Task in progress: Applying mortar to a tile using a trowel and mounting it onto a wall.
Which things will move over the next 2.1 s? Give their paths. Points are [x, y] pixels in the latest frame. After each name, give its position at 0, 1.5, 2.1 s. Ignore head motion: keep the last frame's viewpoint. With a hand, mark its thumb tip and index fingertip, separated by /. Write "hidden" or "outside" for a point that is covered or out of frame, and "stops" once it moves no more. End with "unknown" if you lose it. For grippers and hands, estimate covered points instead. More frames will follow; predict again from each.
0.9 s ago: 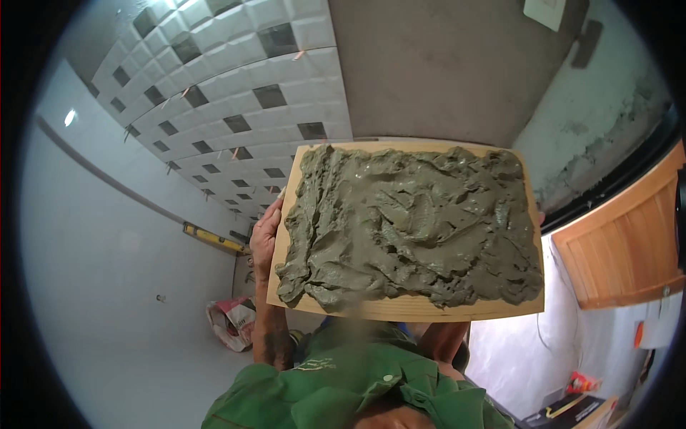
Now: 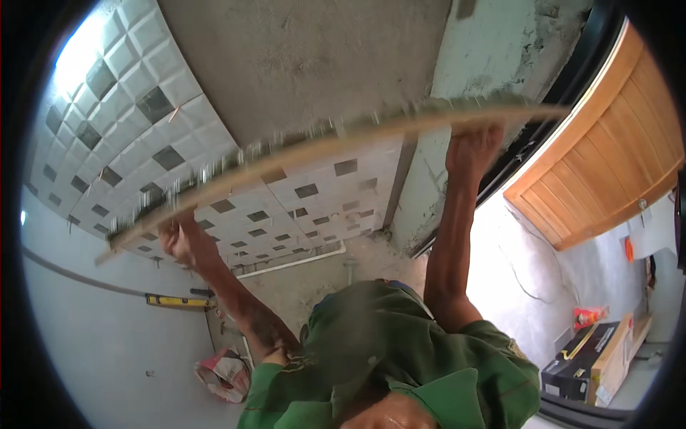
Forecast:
large patterned wall tile with mortar backing: [332, 145] [313, 113] [311, 111]
left hand: [177, 202]/[179, 195] [235, 142]/[235, 150] [236, 142]/[234, 148]
right hand: [487, 109]/[483, 102] [424, 82]/[427, 99] [418, 80]/[425, 97]

